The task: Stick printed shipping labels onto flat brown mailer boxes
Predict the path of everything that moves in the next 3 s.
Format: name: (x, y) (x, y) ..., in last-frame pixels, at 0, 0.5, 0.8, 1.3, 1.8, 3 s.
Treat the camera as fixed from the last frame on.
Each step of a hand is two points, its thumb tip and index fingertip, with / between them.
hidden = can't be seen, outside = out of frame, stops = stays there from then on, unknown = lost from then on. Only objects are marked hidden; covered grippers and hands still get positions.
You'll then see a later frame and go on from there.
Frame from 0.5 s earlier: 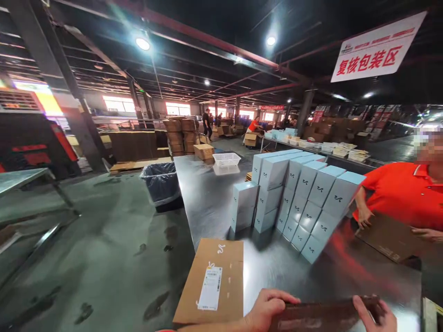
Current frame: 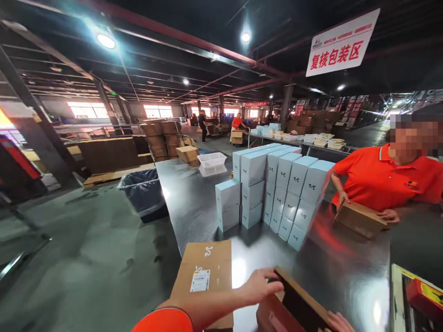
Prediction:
brown mailer box: (296, 306) (295, 320) (276, 302) (285, 316) outside (274, 317)
light blue product box: (228, 194) (228, 194) (228, 194) (227, 191) (293, 299) hidden
left hand: (283, 291)/(287, 295) (265, 327)/(269, 291) (263, 267)/(266, 258) (222, 203)/(211, 194) (272, 296)/(288, 275) (261, 292)/(258, 280)

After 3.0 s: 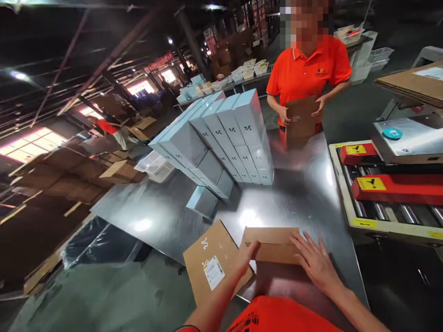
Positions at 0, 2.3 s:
brown mailer box: (213, 263) (287, 220)
left hand: (256, 235)/(252, 227) (240, 239)/(250, 236)
right hand: (294, 250)/(287, 235) (306, 208)/(310, 204)

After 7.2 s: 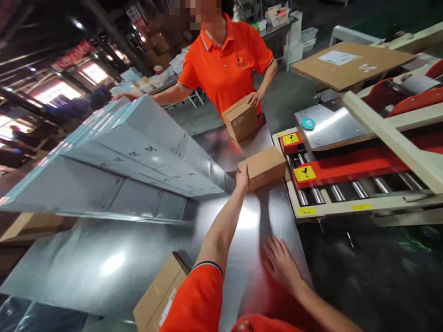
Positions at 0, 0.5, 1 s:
brown mailer box: (263, 168) (298, 152) hidden
brown mailer box: (159, 295) (159, 295) (127, 318)
left hand: (247, 163)/(248, 165) (232, 211)/(230, 205) outside
right hand: (269, 259)/(263, 245) (265, 253)/(262, 240) (182, 303)/(187, 286)

